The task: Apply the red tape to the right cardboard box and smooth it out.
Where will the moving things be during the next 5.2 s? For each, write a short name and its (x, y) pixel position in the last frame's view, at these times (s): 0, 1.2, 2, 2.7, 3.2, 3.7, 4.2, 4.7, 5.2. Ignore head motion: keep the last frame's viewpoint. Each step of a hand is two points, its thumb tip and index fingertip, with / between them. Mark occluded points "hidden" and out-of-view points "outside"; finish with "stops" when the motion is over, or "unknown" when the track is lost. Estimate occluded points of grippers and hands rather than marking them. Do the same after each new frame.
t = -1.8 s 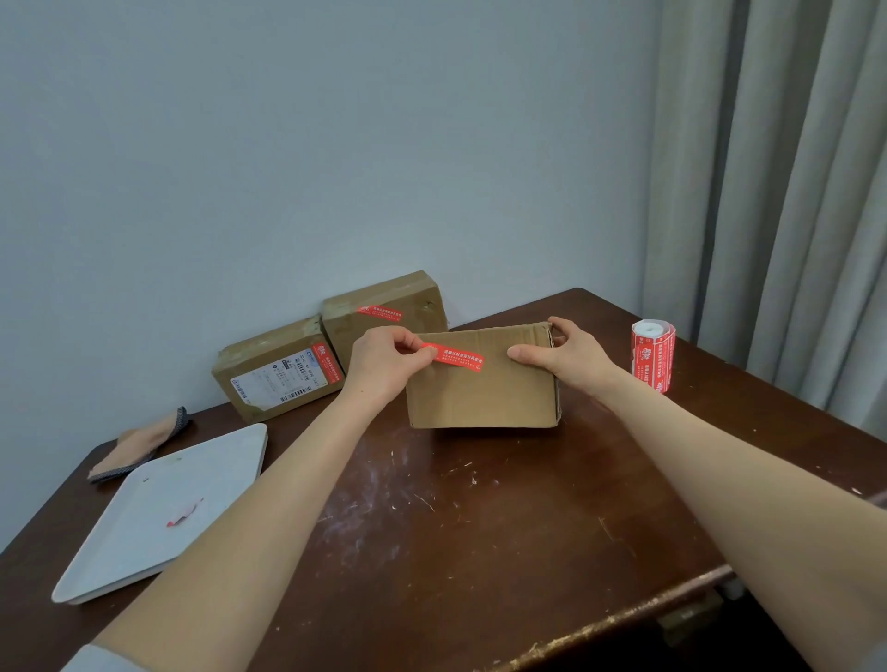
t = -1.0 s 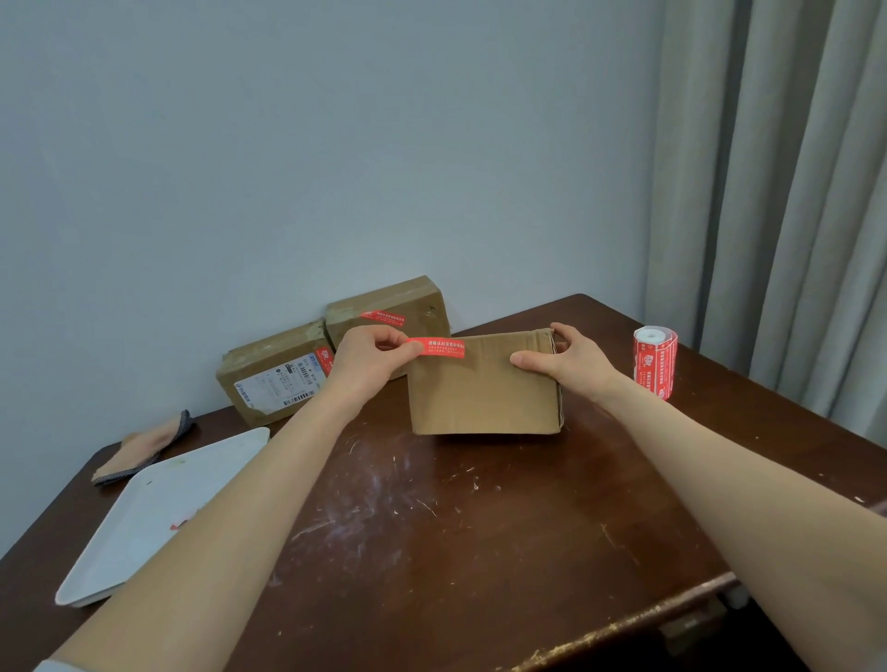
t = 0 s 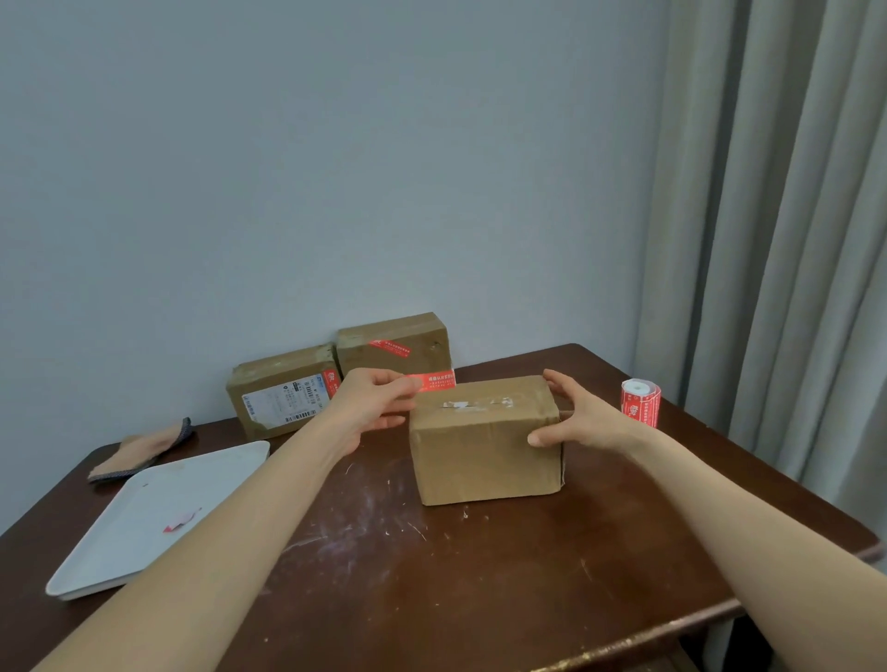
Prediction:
red tape strip: (432, 380) (474, 392) (471, 406) (472, 407) (478, 405) stops
left hand: (425, 378)/(421, 386) (455, 379)/(446, 388) (451, 400)/(439, 408) (478, 423)/(471, 391) (473, 433)/(450, 393) (469, 435)/(465, 397) (467, 433)/(445, 391) (472, 435)/(459, 391) (482, 437)/(475, 387)
right hand: (527, 441)/(539, 374) (504, 389)/(510, 400) (511, 399)/(516, 401) (477, 406)/(463, 395) (479, 414)/(507, 406) (478, 430)/(484, 402) (482, 432)/(498, 391) (482, 438)/(493, 400) (477, 444)/(474, 392)

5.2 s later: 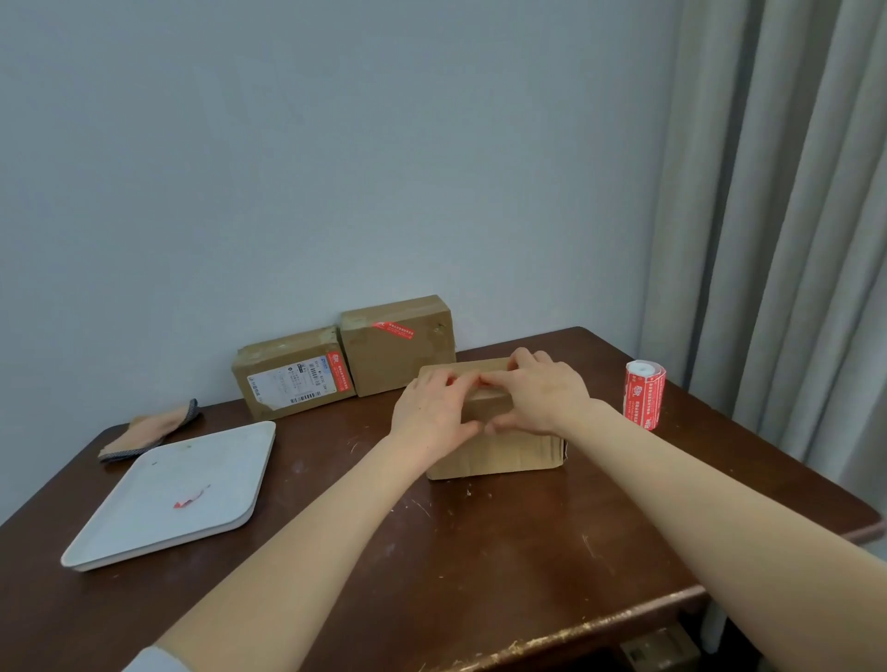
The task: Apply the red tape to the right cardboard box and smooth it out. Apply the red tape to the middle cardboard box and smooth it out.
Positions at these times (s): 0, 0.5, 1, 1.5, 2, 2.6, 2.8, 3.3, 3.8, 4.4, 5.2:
small brown cardboard box: (493, 420) (493, 419) (494, 420) (493, 419) (496, 416) (502, 362) (521, 324) (524, 325) (528, 318) stops
red tape strip: (484, 382) (482, 381) (481, 382) (481, 383) (481, 379) (492, 331) (515, 299) (523, 303) stops
larger cardboard box with label marked 4432: (396, 345) (396, 345) (396, 345) (396, 345) (396, 345) (396, 345) (396, 345) (396, 345) (396, 345) (407, 350) (498, 406)
red tape strip: (394, 330) (394, 330) (394, 330) (394, 330) (394, 330) (394, 330) (394, 330) (394, 330) (396, 332) (398, 334) (483, 395)
left hand: (485, 416)/(479, 367) (469, 410)/(453, 375) (466, 410)/(462, 374) (469, 414)/(454, 375) (461, 398)/(448, 386) (458, 332)/(435, 335) (485, 311)/(483, 311) (505, 318)/(502, 310) (403, 295)/(390, 273) (369, 311)/(349, 310) (437, 368)/(441, 362)
right hand: (480, 423)/(477, 372) (494, 412)/(509, 380) (496, 414)/(506, 387) (498, 416)/(509, 380) (504, 411)/(512, 370) (523, 335)/(546, 343) (542, 292)/(569, 301) (538, 318)/(577, 299) (476, 294)/(487, 275) (433, 308)/(457, 316) (563, 357)/(573, 351)

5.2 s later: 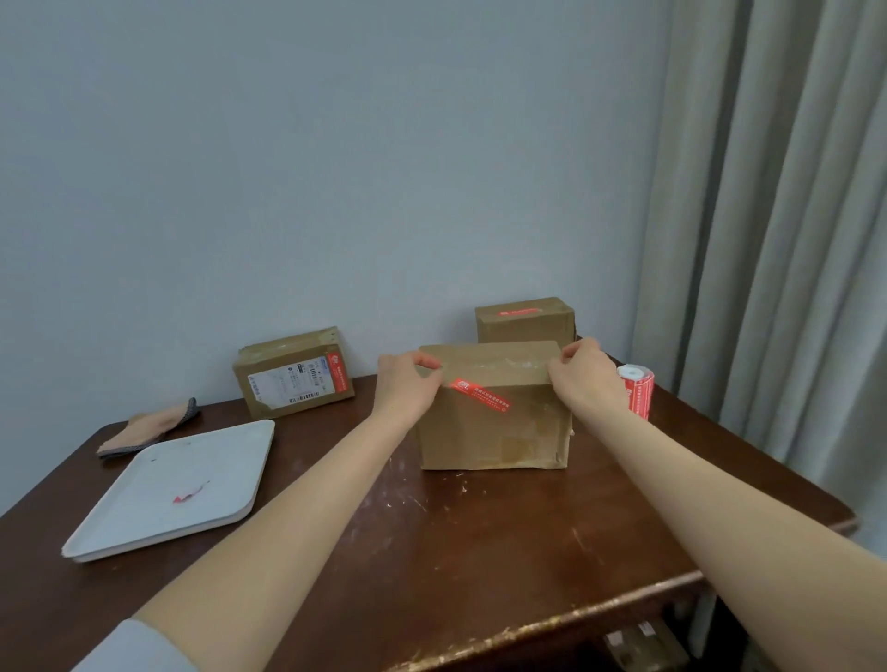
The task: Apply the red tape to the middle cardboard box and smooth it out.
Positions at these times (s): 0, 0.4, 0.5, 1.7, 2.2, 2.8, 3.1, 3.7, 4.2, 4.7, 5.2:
left hand: (436, 368)/(440, 363) (463, 376)/(461, 368) (463, 377)/(460, 370) (454, 375)/(458, 372) (453, 376)/(457, 375) (457, 376)/(454, 377) (450, 375)/(446, 383) (464, 379)/(459, 379) (466, 382)/(459, 369) (463, 379)/(455, 378) (465, 382)/(456, 384)
right hand: (556, 359)/(566, 354) (511, 358)/(519, 340) (509, 359)/(513, 359) (515, 348)/(516, 361) stops

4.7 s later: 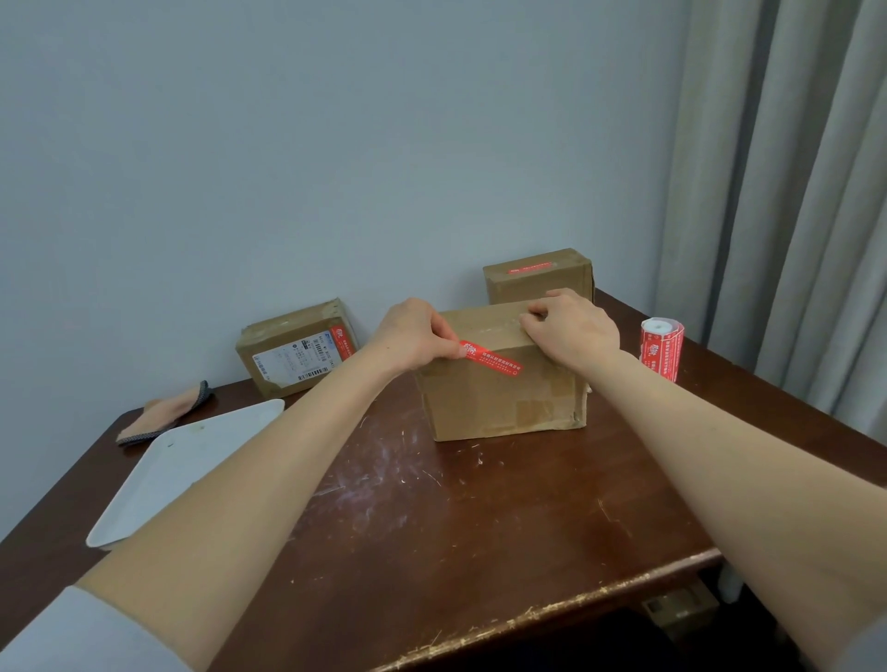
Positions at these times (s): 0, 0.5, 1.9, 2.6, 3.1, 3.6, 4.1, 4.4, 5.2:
red tape strip: (491, 359) (491, 359) (493, 359) (493, 359) (493, 361) (494, 363) (494, 364) (493, 365) (474, 278)
left hand: (471, 348)/(463, 346) (472, 351)/(463, 353) (476, 344)/(462, 346) (468, 344)/(463, 347) (472, 346)/(464, 347) (471, 349)/(464, 353) (474, 353)/(467, 355) (478, 355)/(469, 357) (451, 275)/(447, 282)
right hand: (529, 308)/(526, 314) (530, 308)/(529, 315) (521, 313)/(530, 339) (523, 313)/(531, 337) (523, 313)/(530, 337) (525, 314)/(530, 337) (526, 314)/(532, 337) (524, 314)/(529, 337) (497, 260)/(505, 276)

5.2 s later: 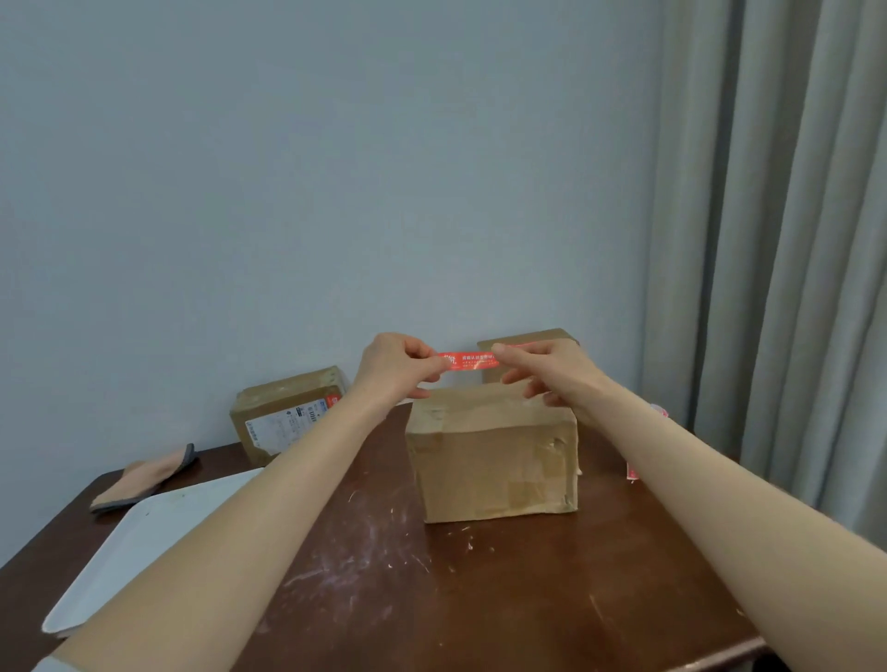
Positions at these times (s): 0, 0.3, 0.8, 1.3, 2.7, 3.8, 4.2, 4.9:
red tape strip: (470, 362) (482, 354) (488, 396) (487, 402) stops
left hand: (449, 358)/(444, 364) (456, 347)/(454, 359) (468, 390)/(459, 403) (464, 400)/(456, 413) (478, 409)/(481, 386) (479, 443)/(475, 397) (473, 444)/(455, 405) (486, 453)/(473, 398)
right hand: (492, 347)/(499, 360) (507, 355)/(511, 363) (513, 393)/(519, 401) (516, 399)/(523, 407) (498, 397)/(484, 390) (483, 421)/(489, 407) (488, 425)/(535, 428) (480, 445)/(497, 399)

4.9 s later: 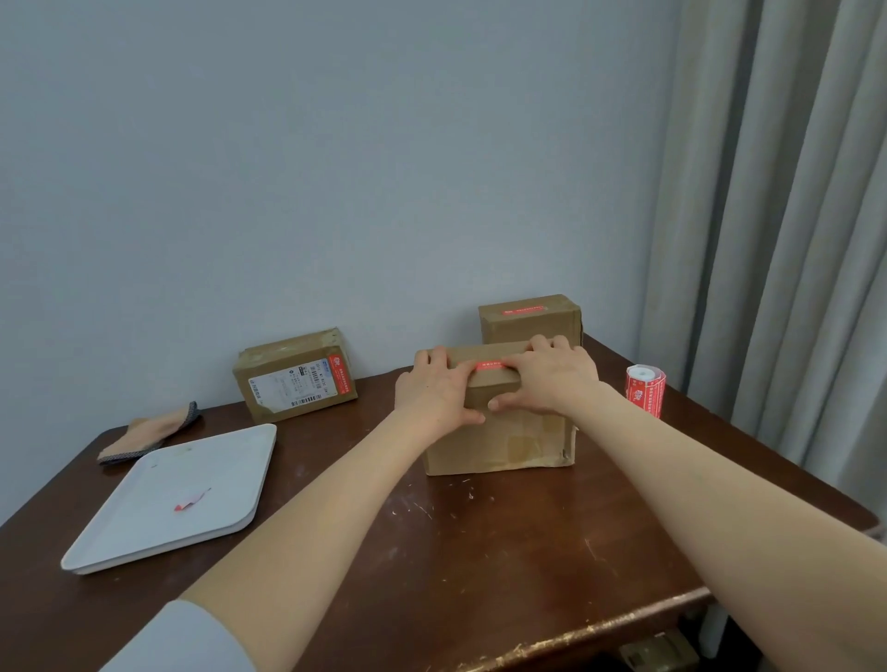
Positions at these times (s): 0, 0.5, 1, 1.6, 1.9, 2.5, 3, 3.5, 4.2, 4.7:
larger cardboard box with label marked 4432: (499, 412) (499, 411) (499, 412) (501, 412) (499, 413) (485, 381) (474, 387) (474, 394) (488, 414) (483, 411)
left hand: (488, 410)/(476, 358) (480, 405)/(476, 347) (474, 408)/(468, 358) (481, 410)/(461, 362) (476, 403)/(457, 356) (429, 355)/(417, 360) (412, 341)/(415, 348) (406, 344)/(410, 353) (433, 404)/(424, 364) (414, 377)/(402, 352)
right hand: (483, 402)/(500, 359) (489, 406)/(499, 348) (494, 410)/(520, 371) (498, 409)/(527, 364) (503, 407)/(529, 346) (538, 351)/(555, 350) (517, 338)/(534, 332) (532, 344)/(534, 332) (466, 412)/(485, 334) (459, 378)/(472, 349)

